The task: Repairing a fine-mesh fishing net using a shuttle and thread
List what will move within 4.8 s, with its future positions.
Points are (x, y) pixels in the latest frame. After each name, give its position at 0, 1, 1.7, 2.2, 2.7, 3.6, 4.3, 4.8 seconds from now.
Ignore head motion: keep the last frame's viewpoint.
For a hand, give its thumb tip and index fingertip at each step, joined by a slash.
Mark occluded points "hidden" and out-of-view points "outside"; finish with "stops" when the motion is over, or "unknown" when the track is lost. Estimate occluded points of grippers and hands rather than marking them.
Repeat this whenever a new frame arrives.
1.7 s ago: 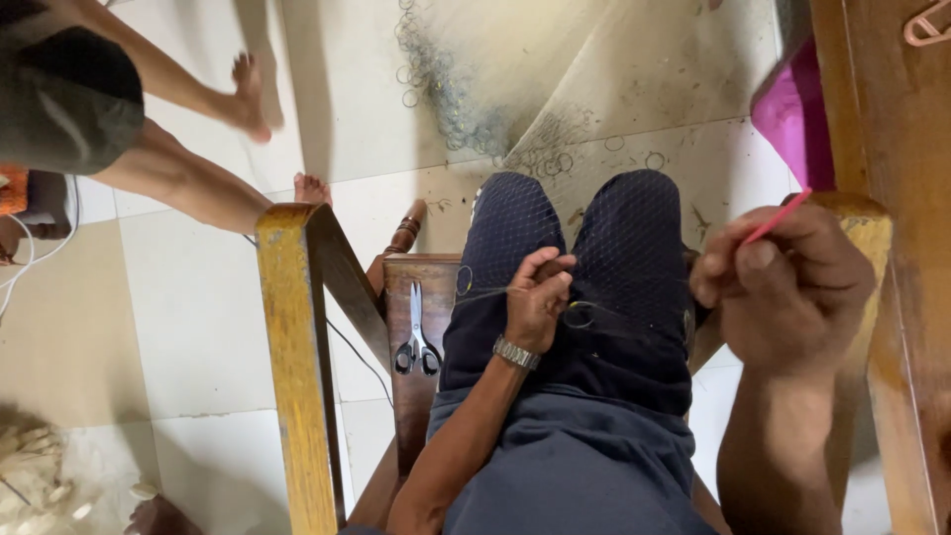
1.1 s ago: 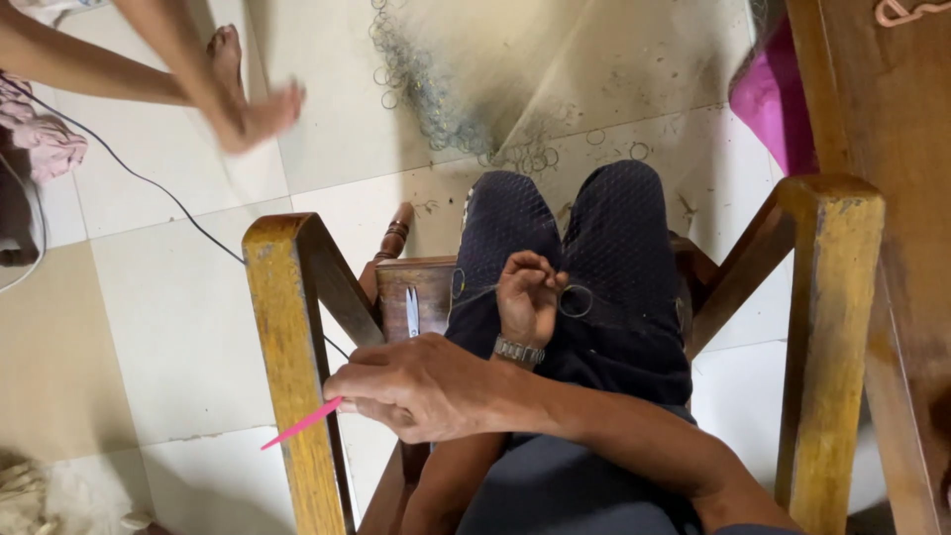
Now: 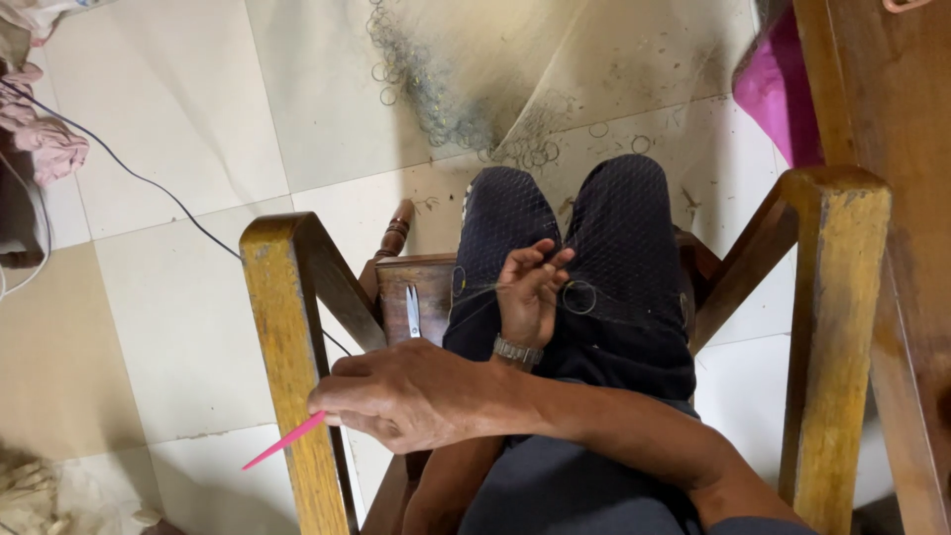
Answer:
pink netting shuttle: (315, 421) (314, 437) (307, 416) (621, 218) (627, 212) (533, 248) (352, 331) (337, 379)
left hand: (553, 266)/(537, 260) (550, 255)/(530, 242) (563, 279)/(552, 266) (573, 283)/(568, 282) (573, 282)/(571, 282) (557, 271)/(552, 270) (539, 266)/(535, 271) (543, 268)/(536, 261)
right hand: (334, 417)/(323, 411) (331, 430)/(321, 425) (330, 410)/(323, 411) (628, 221)/(614, 219) (587, 232)/(594, 245) (539, 241)/(535, 241) (370, 322)/(365, 328) (349, 375)/(346, 375)

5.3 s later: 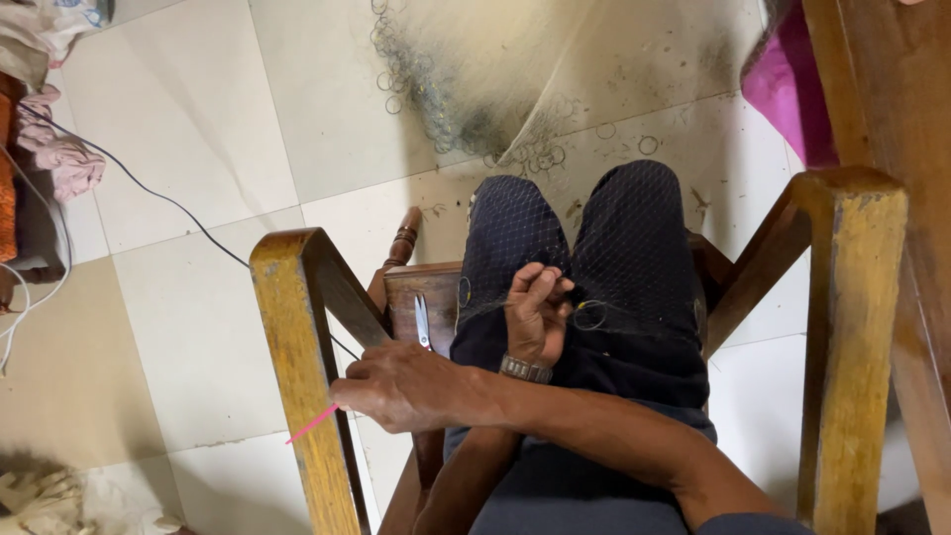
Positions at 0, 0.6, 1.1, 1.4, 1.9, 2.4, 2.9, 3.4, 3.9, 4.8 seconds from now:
pink netting shuttle: (336, 409) (324, 390) (329, 402) (330, 399) (333, 419) (582, 201) (608, 275) (351, 422) (340, 443) (348, 420)
right hand: (345, 403)/(341, 399) (333, 385)/(333, 382) (342, 398)/(342, 395) (341, 391)/(343, 390) (349, 408)/(352, 409) (592, 196)/(592, 198) (620, 279)/(613, 277) (386, 399)/(369, 410) (369, 424)/(359, 429) (365, 415)/(353, 410)

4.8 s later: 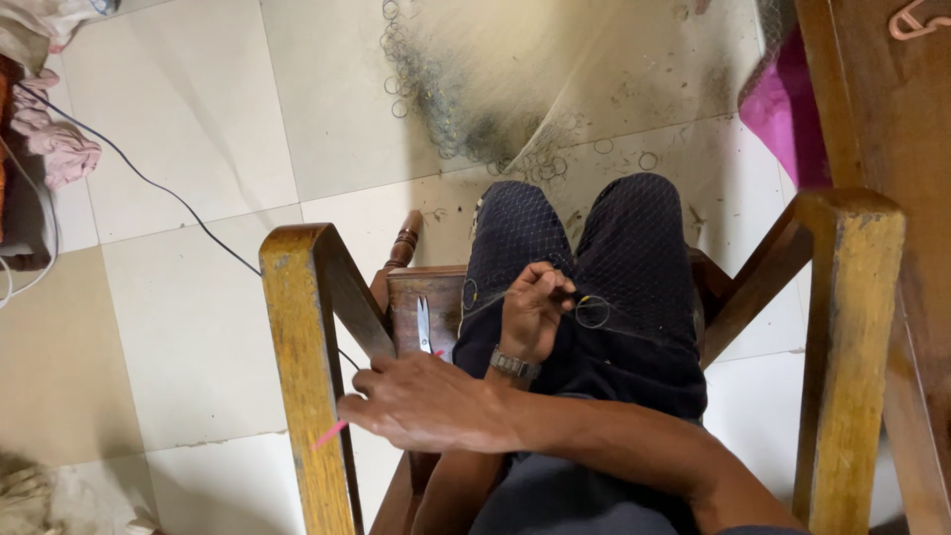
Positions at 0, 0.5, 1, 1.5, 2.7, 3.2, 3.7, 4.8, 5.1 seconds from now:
pink netting shuttle: (354, 413) (602, 270) (596, 281) (542, 248) (365, 435) (569, 220) (378, 483) (585, 256) (491, 316)
fine-mesh fishing net with rings: (566, 257) (563, 253) (564, 252) (538, 256) (561, 266) (567, 254) (563, 264) (565, 251) (564, 240)
left hand: (553, 275)/(552, 278) (562, 276)/(561, 274) (562, 275)/(557, 274) (557, 263)/(561, 267) (567, 303)/(559, 296) (562, 274)/(565, 277) (554, 285)/(555, 288) (553, 268)/(560, 276) (552, 270)/(557, 275)
right hand: (371, 409)/(359, 404) (616, 272)/(606, 268) (613, 288)/(600, 279) (544, 258)/(545, 242) (372, 439)/(373, 440) (571, 223)/(564, 221) (409, 456)/(385, 470) (588, 252)/(588, 253) (495, 302)/(495, 283)

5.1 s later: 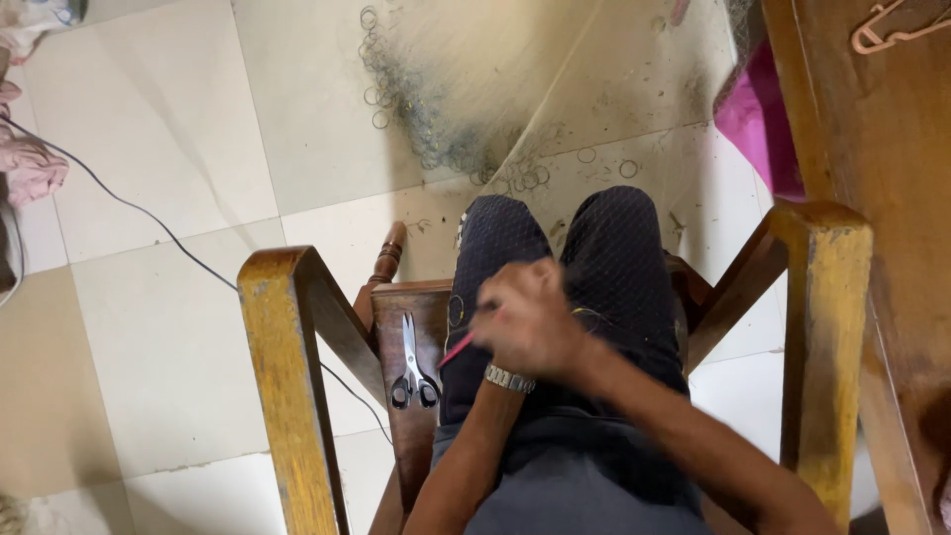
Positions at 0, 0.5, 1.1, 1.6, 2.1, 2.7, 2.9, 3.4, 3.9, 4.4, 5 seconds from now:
pink netting shuttle: (473, 336) (427, 508) (571, 311) (573, 330) (577, 334) (582, 342) (578, 342) (581, 341) (581, 340) (580, 339) (496, 446)
fine-mesh fishing net with rings: (545, 253) (559, 266) (556, 268) (555, 270) (554, 270) (566, 265) (563, 263) (564, 266) (559, 267) (561, 268) (555, 262)
left hand: (534, 284)/(539, 288) (533, 279)/(545, 279) (527, 268)/(530, 277) (534, 267)/(535, 275) (532, 274)/(531, 278) (551, 279)/(532, 257) (554, 276)/(530, 253) (551, 289)/(533, 261) (553, 281)/(537, 259) (545, 279)/(526, 270) (533, 286)/(524, 277)
right hand: (476, 322)/(476, 302) (439, 499)/(425, 499) (574, 317)/(557, 291) (572, 333)/(576, 321) (581, 337)/(574, 324) (575, 345)/(567, 320) (570, 342)/(563, 319) (576, 343)/(570, 322) (576, 344)/(569, 324) (575, 343)/(568, 321) (492, 435)/(485, 422)

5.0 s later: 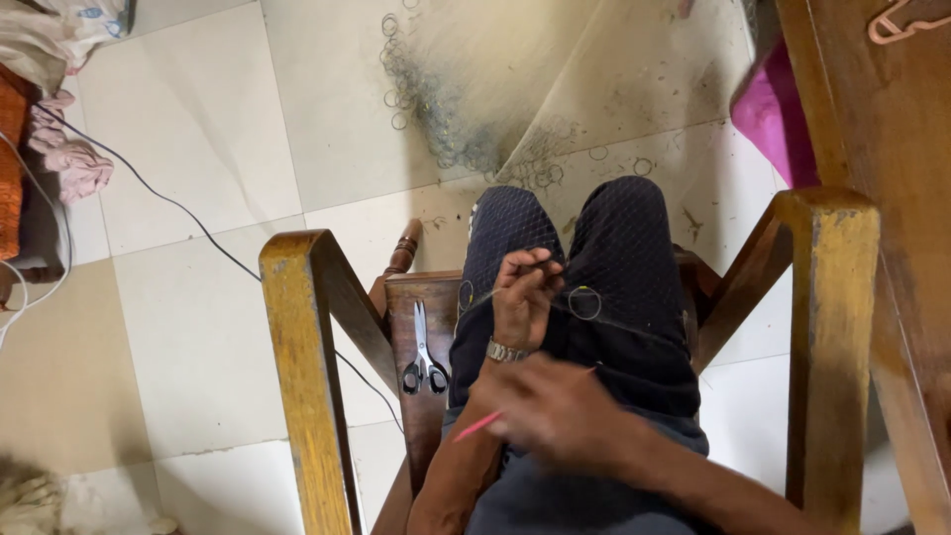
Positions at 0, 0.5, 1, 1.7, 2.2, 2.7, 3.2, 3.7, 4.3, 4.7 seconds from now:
pink netting shuttle: (495, 416) (460, 311) (603, 242) (549, 246) (606, 231) (560, 255) (521, 265) (367, 329) (356, 348) (358, 338)
fine-mesh fishing net with rings: (562, 250) (552, 252) (552, 260) (540, 257) (551, 262) (544, 263) (555, 268) stops
left hand: (540, 273)/(531, 264) (548, 285)/(542, 281) (556, 288)/(547, 284) (555, 289)/(545, 286) (557, 291)/(549, 288) (557, 293)/(548, 289) (558, 293)/(547, 289) (537, 278)/(528, 275) (540, 285)/(537, 278) (543, 285)/(539, 278)
right hand: (492, 405)/(485, 393) (490, 330)/(470, 309) (600, 239)/(598, 249) (548, 244)/(546, 244) (591, 242)/(591, 243) (559, 250)/(564, 251) (509, 276)/(517, 266) (364, 333)/(360, 332) (355, 352)/(347, 354) (354, 344)/(349, 344)

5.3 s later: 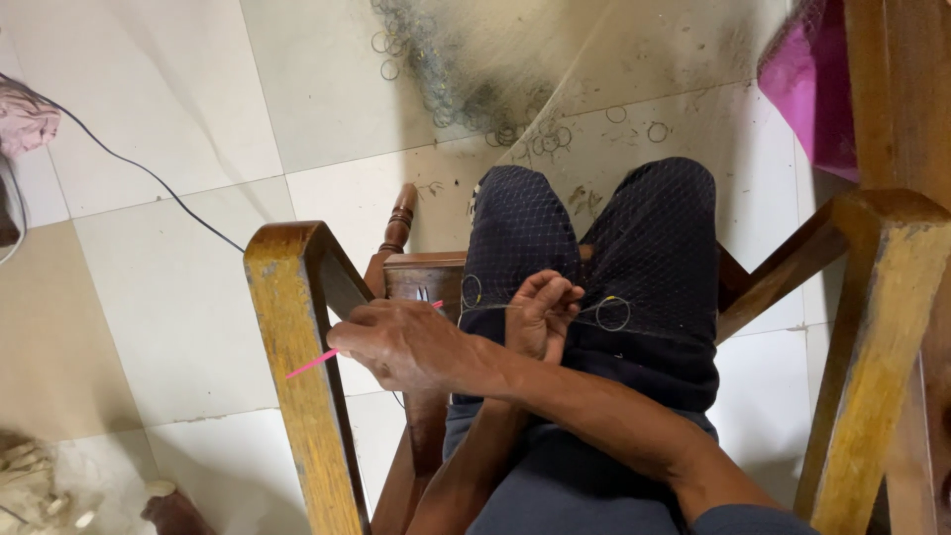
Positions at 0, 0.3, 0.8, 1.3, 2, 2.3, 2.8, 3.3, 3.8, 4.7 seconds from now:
pink netting shuttle: (351, 345) (366, 361) (375, 378) (385, 387) (387, 394) (389, 404) (398, 377) (589, 276) (586, 278) (522, 235)
fine-mesh fishing net with rings: (571, 257) (570, 258) (570, 255) (569, 253) (563, 252) (562, 250) (563, 251) (560, 246) (559, 244) (534, 249)
left hand: (562, 282)/(554, 276) (562, 285)/(558, 279) (557, 277)/(554, 275) (561, 277)/(550, 274) (550, 278)/(536, 275) (547, 279)/(534, 273) (552, 280)/(536, 275) (556, 278)/(539, 271) (561, 278)/(540, 269) (566, 266)/(547, 266)
right hand: (351, 350)/(336, 348) (366, 369)/(351, 365) (375, 385)/(361, 385) (380, 399)/(369, 396) (381, 408)/(372, 405) (388, 418)/(377, 415) (386, 392)/(389, 390) (612, 283)/(592, 274) (607, 285)/(592, 275) (525, 232)/(527, 232)

